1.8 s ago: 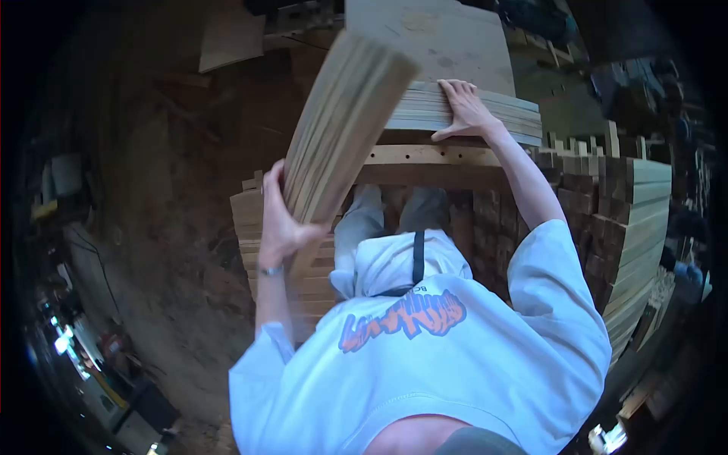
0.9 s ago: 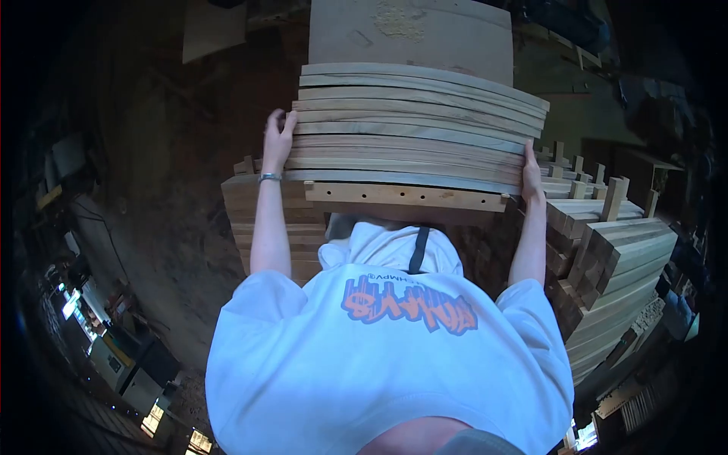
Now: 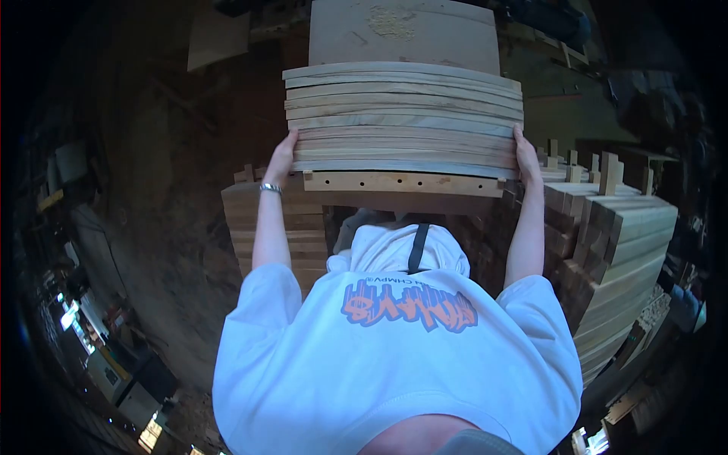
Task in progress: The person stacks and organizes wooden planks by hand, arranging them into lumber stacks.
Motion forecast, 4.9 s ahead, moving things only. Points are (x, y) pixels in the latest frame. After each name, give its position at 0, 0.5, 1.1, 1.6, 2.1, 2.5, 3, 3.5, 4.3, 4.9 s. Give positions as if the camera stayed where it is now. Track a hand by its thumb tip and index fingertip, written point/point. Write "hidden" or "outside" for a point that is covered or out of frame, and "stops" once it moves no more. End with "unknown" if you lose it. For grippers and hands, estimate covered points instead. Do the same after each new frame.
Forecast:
bundle of pale wooden planks: (404, 96) (395, 105) (402, 32) outside outside outside (406, 26) (411, 79) (378, 94) (653, 394)
bundle of reddish striped wooden planks: (406, 150) (397, 148) (401, 78) outside outside outside (406, 71) (413, 145) (442, 137) (569, 391)
wooden sliding saw table: (404, 77) (404, 77) (403, 24) outside outside outside (407, 21) (409, 93) stops
left hand: (296, 128)/(303, 131) (359, 118)/(344, 97) (413, 23)/(401, 8) outside outside outside (425, 22)/(419, 2) (423, 101)/(418, 60) (324, 211)/(317, 94) (580, 407)/(671, 342)
right hand: (517, 121)/(514, 126) (418, 149)/(445, 125) (384, 91)/(403, 69) outside outside outside (380, 88)/(404, 63) (499, 64)/(506, 81) (423, 162)/(418, 104) (548, 393)/(588, 406)

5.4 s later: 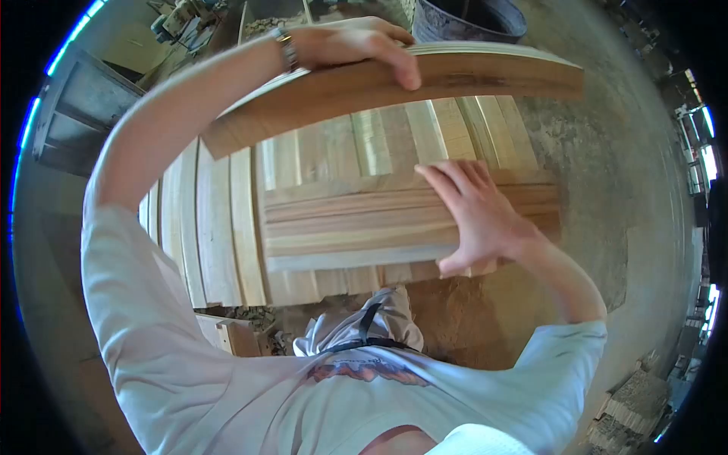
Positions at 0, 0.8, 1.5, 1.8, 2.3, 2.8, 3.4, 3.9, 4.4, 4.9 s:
bundle of pale wooden planks: (387, 80) (289, 58) (227, 81) (282, 79) (216, 191) (223, 181) hidden hidden hidden hidden
bundle of reddish striped wooden planks: (415, 218) (387, 209) (387, 209) (387, 209) (387, 209) (403, 212) (421, 228) (430, 247) (363, 262) (243, 225)
left hand: (413, 80)/(414, 64) (216, 95)/(232, 45) (209, 103)/(200, 86) (279, 86)/(267, 75) (181, 225)/(175, 190) (189, 219)/(186, 188) (404, 251)/(422, 183) (417, 273)/(415, 214) (385, 263)/(402, 223) (192, 277)/(176, 240)
right hand: (447, 253)/(426, 169) (451, 109)/(451, 83) (355, 155)/(340, 121) (332, 161)/(315, 80) (327, 120)/(299, 63) (402, 163)/(407, 146) (428, 156)/(413, 107) (498, 266)/(483, 202) (521, 256)/(487, 202) (520, 174)/(516, 136)

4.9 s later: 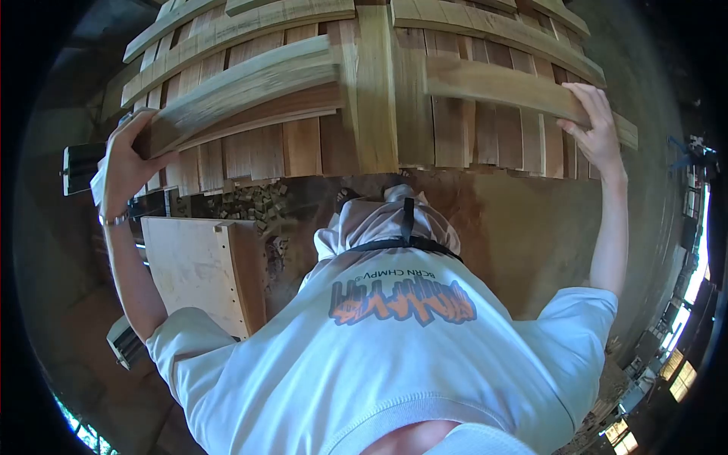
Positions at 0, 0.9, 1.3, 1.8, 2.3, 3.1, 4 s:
bundle of dark-streaked wooden planks: hidden hidden hidden hidden hidden (434, 353) (459, 325)
left hand: (168, 156)/(158, 112) (353, 124)/(356, 52) (341, 166)/(347, 53) (118, 155)/(126, 151) (275, 271)/(277, 270) (441, 340)/(446, 337) (469, 321)/(469, 312)
right hand: (556, 120)/(562, 83) (472, 208)/(492, 77) (469, 152)/(443, 42) (625, 107)/(618, 118) (485, 159)/(487, 158) (304, 323)/(301, 316) (311, 334)/(304, 327)

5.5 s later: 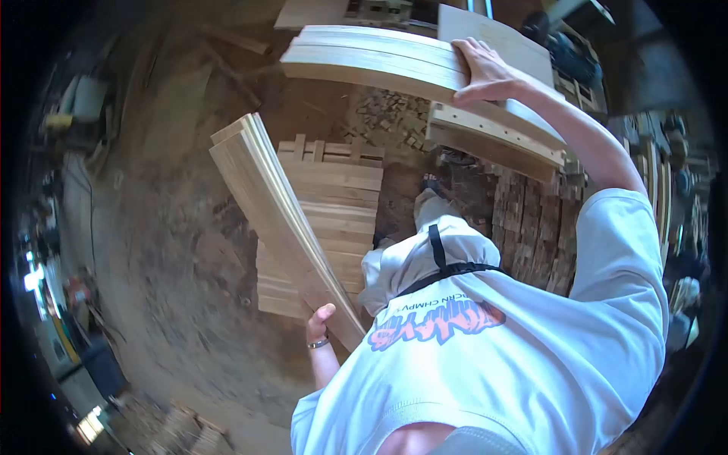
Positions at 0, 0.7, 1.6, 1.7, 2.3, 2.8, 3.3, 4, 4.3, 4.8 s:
wooden sliding saw table: (498, 80) (498, 80) (498, 80) (498, 80) (498, 80) (498, 80) (498, 49) (487, 1) outside outside
bundle of dark-streaked wooden planks: (284, 233) (511, 65) (498, 85) (498, 85) (494, 82) (509, 73) (501, 54) outside outside outside
bundle of light wooden planks: (415, 66) (530, 117) (493, 121) (494, 118) (493, 119) (505, 106) (506, 79) (494, 8) (491, 1) outside
left hand: (325, 309)/(319, 286) (493, 80)/(483, 28) (419, 66)/(411, 79) (413, 55)/(409, 71) (425, 38)/(416, 55) (494, 64)/(485, 45) (508, 52)/(502, 39) outside outside outside
right hand: (457, 97)/(454, 44) (511, 127)/(514, 94) (569, 134)/(554, 141) (577, 123)/(560, 130) (565, 100)/(551, 107) (511, 114)/(521, 102) (496, 85)/(505, 77) (489, 14)/(496, 6) (486, 6)/outside (481, 0)/outside

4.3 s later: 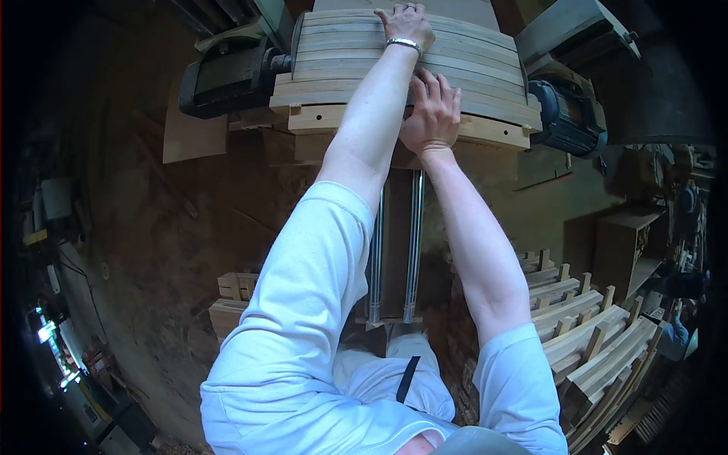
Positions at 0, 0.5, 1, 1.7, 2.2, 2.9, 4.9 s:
wooden sliding saw table: (407, 41) (411, 27) (412, 151) (405, 255) stops
bundle of dark-streaked wooden planks: (407, 38) (410, 29) (415, 164) (412, 267) (392, 381) (428, 377) outside
bundle of light wooden planks: (406, 89) (417, 71) (411, 233) (411, 337) (491, 362) outside outside
left hand: (423, 27)/(414, 9) (420, 12)/outside (427, 147)/(424, 125) (391, 293)/(425, 236) (416, 388)/(441, 325) (393, 385)/(433, 339) outside
right hand: (395, 104)/(411, 76) (389, 84)/(421, 52) (379, 258)/(419, 221) (488, 294)/(517, 274) (466, 425)/(484, 376) outside outside

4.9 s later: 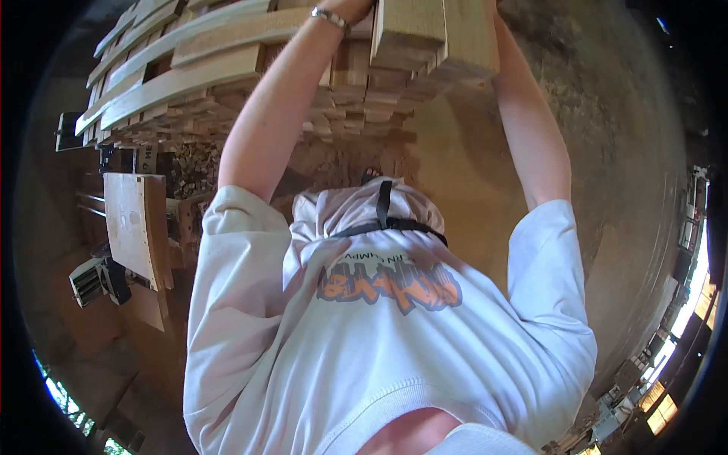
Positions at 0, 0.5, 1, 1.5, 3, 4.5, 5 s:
bundle of dark-streaked wooden planks: (407, 25) outside outside outside hidden hidden hidden
bundle of light wooden planks: (469, 32) outside outside outside hidden hidden hidden
bundle of thick tan wooden planks: hidden hidden hidden hidden (375, 317) (119, 297) (129, 258)
bundle of thick pale wooden planks: hidden hidden hidden hidden (237, 305) (138, 254) (172, 245)
left hand: outside outside outside outside (376, 319)/(378, 313) (135, 320)/(121, 317) (132, 267)/(122, 263)
right hand: outside outside outside (498, 8)/outside (236, 307)/(239, 300) (148, 257)/(130, 258) (132, 186)/(141, 176)

